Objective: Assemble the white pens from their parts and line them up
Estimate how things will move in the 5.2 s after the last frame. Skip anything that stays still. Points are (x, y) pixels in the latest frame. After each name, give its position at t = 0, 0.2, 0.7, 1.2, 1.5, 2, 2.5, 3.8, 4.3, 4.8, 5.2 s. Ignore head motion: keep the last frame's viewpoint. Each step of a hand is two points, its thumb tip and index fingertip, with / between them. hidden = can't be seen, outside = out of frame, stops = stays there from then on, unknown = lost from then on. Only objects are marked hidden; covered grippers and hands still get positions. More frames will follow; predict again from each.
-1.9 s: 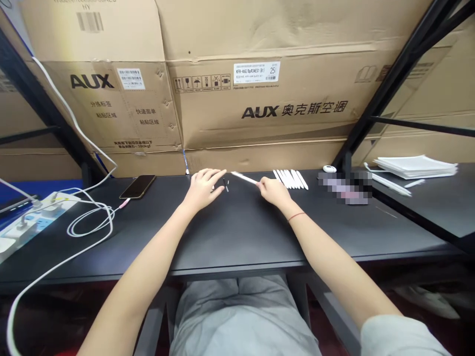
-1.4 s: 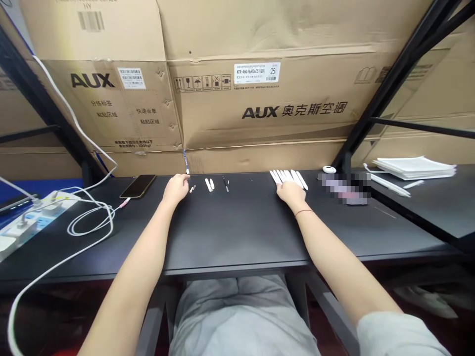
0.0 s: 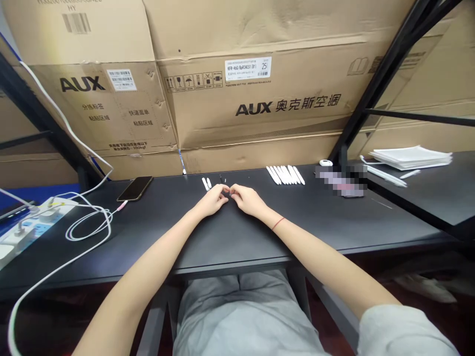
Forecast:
white pen barrel: (205, 184) (205, 184) (205, 184) (205, 184) (205, 184) (205, 184) (205, 184) (203, 186) (228, 194) (232, 192) (234, 194)
small white clicker piece: (226, 193) (227, 196) (227, 204) (230, 191) (231, 190) (231, 185) (231, 184) (232, 190) (235, 183) hidden hidden
left hand: (226, 199)/(229, 194) (228, 200)/(228, 194) (225, 204)/(224, 204) (227, 193)/(226, 195) (228, 191)/(227, 194) (231, 186)/(228, 185) (232, 186)/(230, 184) (203, 190)/(204, 191) (228, 195)/(236, 191) (234, 193)/(239, 188) (237, 192)/(238, 188)
right hand: (234, 196)/(230, 198) (234, 197)/(229, 200) (235, 196)/(232, 198) (237, 189)/(234, 192) (237, 189)/(233, 191) (232, 188)/(232, 190) (232, 188)/(230, 188) (233, 192)/(231, 190) (236, 183)/(237, 182) (238, 180)/(241, 179) (236, 184)/(235, 186)

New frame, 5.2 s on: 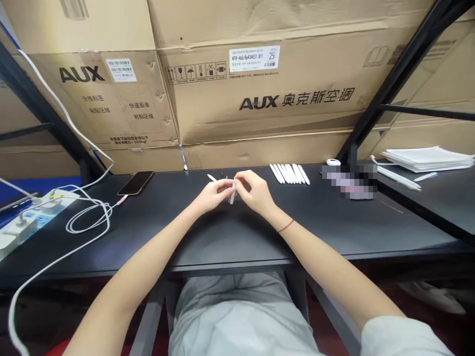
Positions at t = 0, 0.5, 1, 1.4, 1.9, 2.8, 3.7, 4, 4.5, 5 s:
white pen barrel: (233, 192) (215, 177) (193, 172) (193, 175) (196, 181) (219, 187) (208, 181) (202, 179) (207, 180) (214, 184)
black ink refill: (222, 179) (222, 179) (222, 179) (222, 179) (222, 179) (237, 159) (208, 161) (203, 159) (216, 169) (223, 178)
left hand: (238, 190)/(239, 186) (217, 175)/(213, 163) (195, 170)/(192, 161) (196, 173)/(194, 163) (198, 179)/(197, 170) (225, 183)/(225, 179) (215, 175)/(212, 174) (208, 173)/(206, 171) (215, 175)/(219, 177) (221, 181)/(224, 184)
right hand: (237, 182)/(235, 184) (233, 181)/(230, 177) (213, 185)/(214, 184) (218, 187)/(214, 184) (225, 191)/(226, 197) (228, 171)/(229, 171) (230, 169)/(226, 171) (226, 184)/(223, 185) (237, 179)/(228, 180) (231, 169)/(231, 170)

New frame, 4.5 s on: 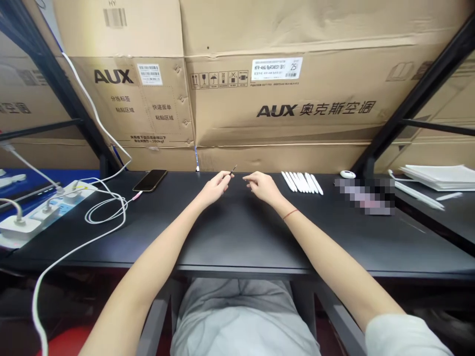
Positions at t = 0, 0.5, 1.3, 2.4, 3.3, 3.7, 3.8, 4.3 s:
white pen barrel: (223, 181) (230, 185) (221, 180) (225, 190) (231, 190) (237, 188) stops
black ink refill: (232, 171) (239, 180) (230, 169) (238, 187) hidden hidden hidden hidden
tiny metal spring: (244, 179) (243, 179) (234, 166) hidden hidden hidden hidden hidden
left hand: (230, 177)/(233, 179) (236, 183)/(238, 187) (226, 176)/(229, 180) (233, 190)/(234, 194) (236, 195)/(236, 193) (236, 195)/(237, 192) (235, 194)/(237, 191) (232, 191)/(235, 188)
right hand: (250, 183)/(242, 183) (247, 172)/(247, 173) (239, 177)/(237, 176) (253, 183)/(251, 183) (246, 189)/(246, 187) (249, 186)/(248, 187) (248, 186)/(251, 194) (247, 191)/(248, 192)

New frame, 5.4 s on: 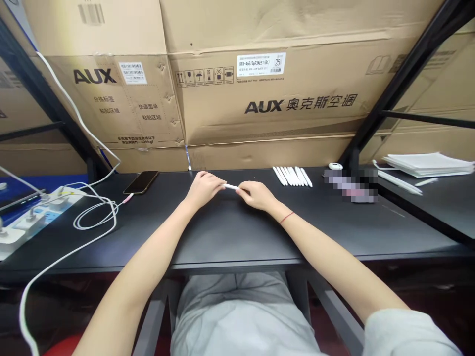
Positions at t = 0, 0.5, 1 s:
white pen barrel: (232, 187) (273, 174) (275, 172)
right hand: (237, 190)/(239, 197) (278, 180)/(278, 184) (276, 179)/(279, 183)

